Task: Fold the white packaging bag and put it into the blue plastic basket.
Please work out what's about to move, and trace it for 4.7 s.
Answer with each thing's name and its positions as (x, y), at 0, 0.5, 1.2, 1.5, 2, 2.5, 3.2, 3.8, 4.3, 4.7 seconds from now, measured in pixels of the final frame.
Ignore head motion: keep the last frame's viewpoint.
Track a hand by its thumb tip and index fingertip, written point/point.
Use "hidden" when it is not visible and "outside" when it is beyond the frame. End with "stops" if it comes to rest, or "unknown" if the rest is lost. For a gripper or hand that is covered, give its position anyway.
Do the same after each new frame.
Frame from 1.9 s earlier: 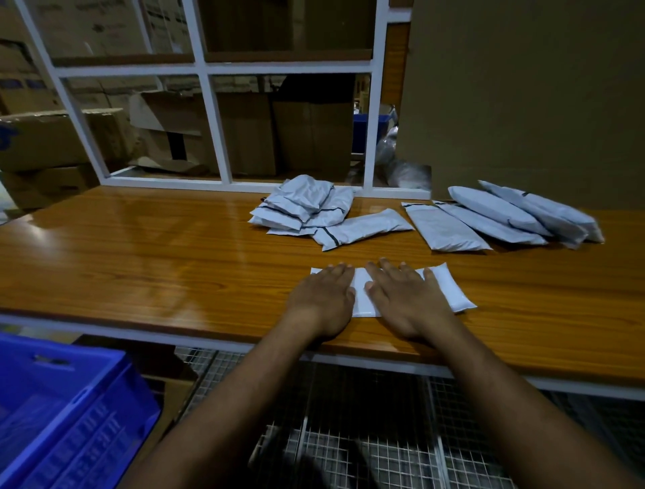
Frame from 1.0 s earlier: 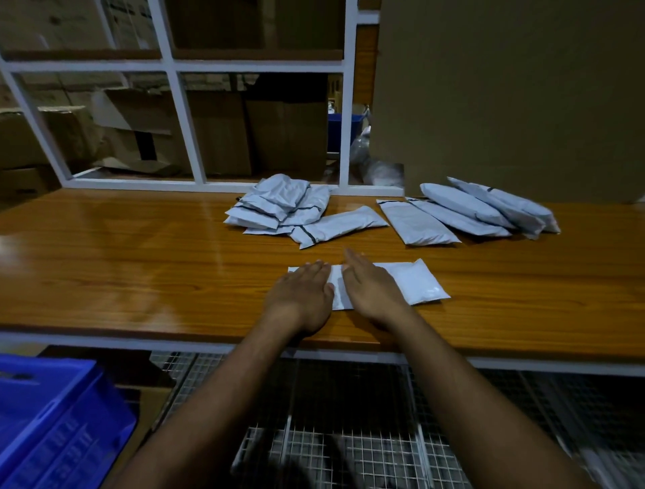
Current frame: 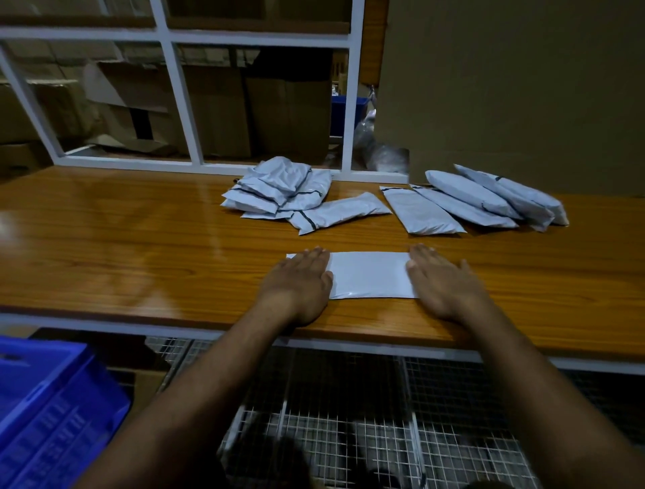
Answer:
white packaging bag with black stripe: (367, 275) (371, 274) (366, 277) (367, 277) (366, 276) (362, 275) (367, 276) (354, 298) (341, 283) (340, 279)
left hand: (330, 268)/(328, 245) (385, 262)/(378, 241) (378, 281)/(341, 245) (367, 281)/(320, 246) (324, 260)/(323, 240) (331, 272)/(329, 248) (333, 278)/(311, 239) (255, 299)/(261, 302) (267, 248)/(264, 221) (338, 275)/(332, 251)
right hand: (407, 258)/(411, 241) (411, 262)/(414, 242) (413, 263)/(414, 243) (412, 263)/(413, 244) (373, 253)/(372, 233) (350, 278)/(344, 250) (414, 265)/(418, 241) (433, 300)/(437, 320) (420, 239)/(432, 232) (357, 264)/(353, 245)

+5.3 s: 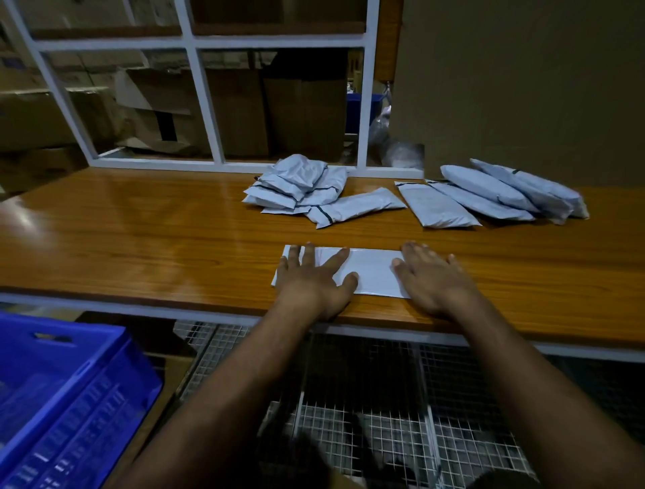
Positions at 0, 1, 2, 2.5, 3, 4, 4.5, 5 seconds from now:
white packaging bag with black stripe: (360, 271) (353, 270) outside outside (2, 480) outside hidden hidden
left hand: (356, 272)/(343, 244) (303, 257)/(292, 230) outside outside outside outside (52, 323)/(29, 322) (324, 234)/(320, 203)
right hand: (392, 258)/(404, 239) (379, 269)/(387, 250) (33, 367)/(20, 343) outside/(27, 419) (3, 414)/(33, 423) (3, 414)/(34, 425) (113, 316)/(106, 290) (377, 241)/(375, 217)

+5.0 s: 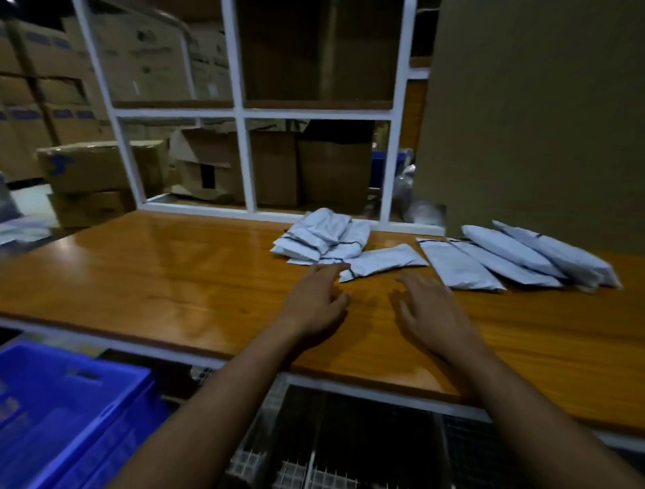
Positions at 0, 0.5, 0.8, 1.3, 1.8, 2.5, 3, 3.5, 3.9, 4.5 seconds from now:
white packaging bag with black stripe: (380, 261) (374, 261) (377, 272) (407, 323) (412, 321) (413, 325) stops
left hand: (349, 290)/(347, 261) (354, 291)/(358, 271) (336, 278)/(337, 260) (334, 318)/(333, 302) (322, 300)/(328, 288) (348, 304)/(346, 293) (376, 312)/(374, 291) (376, 313)/(376, 293) (376, 311)/(373, 289) (393, 314)/(384, 294)
right hand: (400, 300)/(399, 276) (393, 280)/(394, 256) (384, 291)/(383, 275) (395, 308)/(391, 306) (355, 316)/(360, 294) (388, 318)/(389, 296) (395, 315)/(393, 293) (402, 314)/(401, 291) (395, 318)/(395, 294) (440, 298)/(436, 289)

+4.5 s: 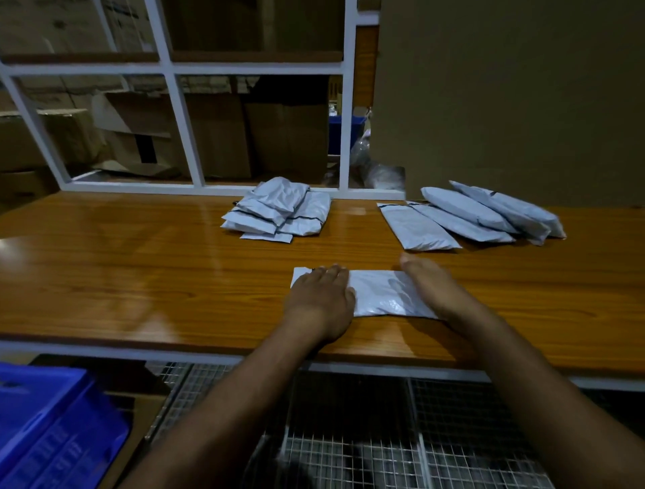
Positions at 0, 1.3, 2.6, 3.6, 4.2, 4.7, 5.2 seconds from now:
white packaging bag with black stripe: (369, 293) (359, 293) (358, 293) (359, 292) (369, 294) (367, 308) (344, 298)
left hand: (351, 284)/(343, 263) (358, 282)/(359, 260) (346, 274)/(341, 257) (330, 285)/(332, 265) (327, 281)/(321, 261) (309, 294)/(296, 280) (258, 287)/(286, 274)
right hand: (398, 263)/(395, 254) (391, 273)/(386, 259) (375, 276)/(382, 260) (354, 294)/(348, 269) (405, 282)/(400, 263) (401, 308)/(410, 291) (389, 329)/(403, 308)

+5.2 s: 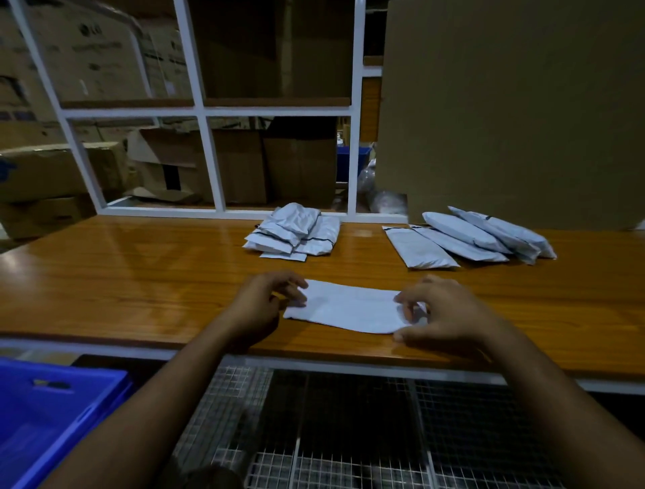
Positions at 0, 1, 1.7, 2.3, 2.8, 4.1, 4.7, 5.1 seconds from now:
white packaging bag with black stripe: (355, 308) (360, 310) (329, 329) (4, 405) outside outside outside hidden
left hand: (280, 298)/(305, 286) (326, 292)/(322, 276) (343, 353)/(338, 304) outside/(51, 367) outside outside (13, 403)/outside (207, 275)/(200, 247)
right hand: (394, 333)/(407, 317) (392, 300)/(398, 283) (374, 312)/(384, 292) (124, 347)/(129, 317) outside outside (20, 421)/(25, 359) (246, 285)/(254, 242)

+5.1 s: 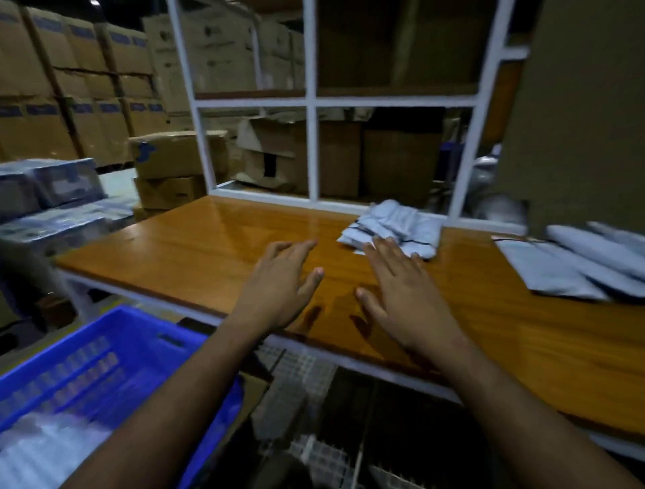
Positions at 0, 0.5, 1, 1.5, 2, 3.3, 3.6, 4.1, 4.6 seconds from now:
white packaging bag with black stripe: (546, 270) (546, 270) (531, 273) (481, 313) (482, 317) (480, 317) (477, 316) (473, 317) (467, 317)
left hand: (320, 268)/(313, 238) (430, 275)/(427, 245) (418, 276)/(414, 257) (424, 305)/(419, 287) (408, 299)/(407, 280) (436, 295)/(433, 278) (434, 302)/(431, 280) (437, 287)/(432, 274) (463, 304)/(459, 283)
right hand: (357, 284)/(368, 240) (507, 299)/(527, 260) (516, 286)/(542, 272) (504, 313)/(504, 314) (423, 296)/(422, 278) (449, 306)/(445, 284) (454, 305)/(449, 285) (471, 311)/(472, 286) (484, 307)/(476, 290)

